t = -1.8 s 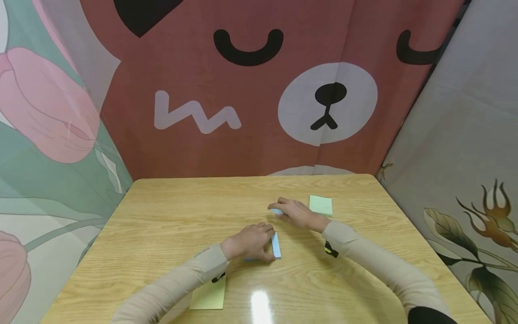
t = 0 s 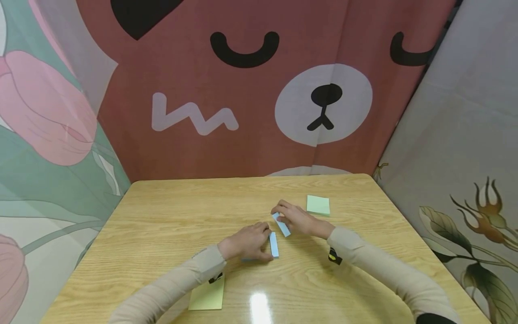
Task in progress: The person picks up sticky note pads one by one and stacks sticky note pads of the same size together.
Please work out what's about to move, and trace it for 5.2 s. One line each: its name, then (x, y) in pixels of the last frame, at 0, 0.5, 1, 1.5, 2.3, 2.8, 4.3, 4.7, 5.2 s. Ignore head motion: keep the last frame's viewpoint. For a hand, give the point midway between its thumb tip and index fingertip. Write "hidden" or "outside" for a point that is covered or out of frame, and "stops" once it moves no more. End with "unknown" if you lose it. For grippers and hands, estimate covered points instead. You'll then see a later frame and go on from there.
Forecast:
narrow blue sticky note pad: (281, 225) (276, 227) (274, 229) (274, 231) (273, 235) (273, 239) stops
right hand: (276, 217) (272, 218) (272, 220) (271, 222) (270, 228) (272, 231) (272, 236) (272, 235) (271, 231)

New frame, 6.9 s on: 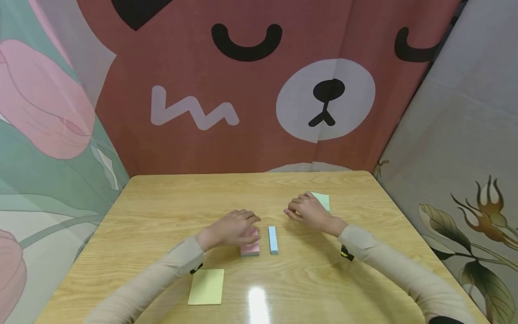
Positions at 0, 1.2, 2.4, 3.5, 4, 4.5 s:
left hand: (262, 229) (246, 232) (233, 240) (226, 252) (226, 258) (225, 265)
right hand: (289, 214) (302, 213) (312, 209) (315, 204) stops

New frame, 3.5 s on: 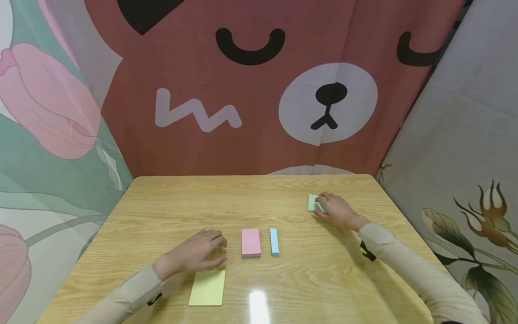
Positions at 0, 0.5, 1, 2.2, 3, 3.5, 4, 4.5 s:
left hand: (227, 253) (228, 259) (227, 266) (225, 276) (223, 286) stops

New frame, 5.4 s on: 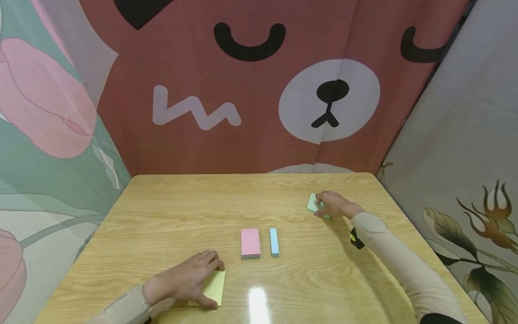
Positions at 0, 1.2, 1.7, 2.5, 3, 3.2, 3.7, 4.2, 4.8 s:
green square sticky note pad: (318, 204) (318, 205) (317, 206) (316, 207) (313, 211) (311, 212) (307, 217) (304, 222) (302, 231)
right hand: (319, 211) (317, 210) (312, 208) (311, 209) (310, 211) (310, 213) (306, 218) (304, 223) (301, 232)

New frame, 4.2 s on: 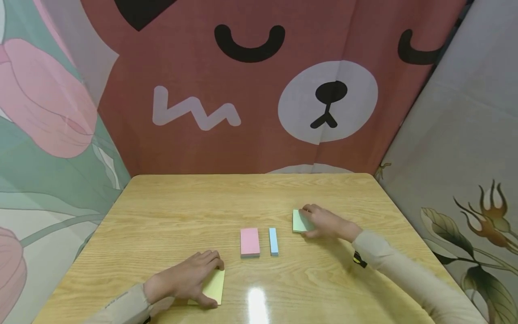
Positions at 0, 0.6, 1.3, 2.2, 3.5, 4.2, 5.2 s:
green square sticky note pad: (303, 221) (301, 230) (300, 235) (297, 240) stops
right hand: (303, 222) (300, 232) (299, 237) (296, 241) (296, 243) (300, 243) (307, 242)

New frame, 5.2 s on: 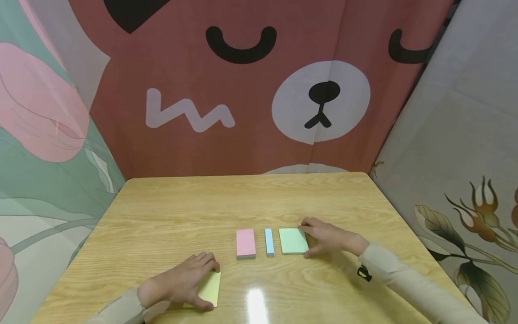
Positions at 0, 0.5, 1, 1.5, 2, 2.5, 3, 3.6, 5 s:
yellow square sticky note pad: (203, 289) (203, 289) (203, 289) (203, 289) (203, 289) (203, 288) (205, 279) (204, 277) (203, 270)
left hand: (219, 291) (220, 290) (219, 291) (219, 290) (213, 292) (214, 290) (217, 280) (218, 288) (219, 279)

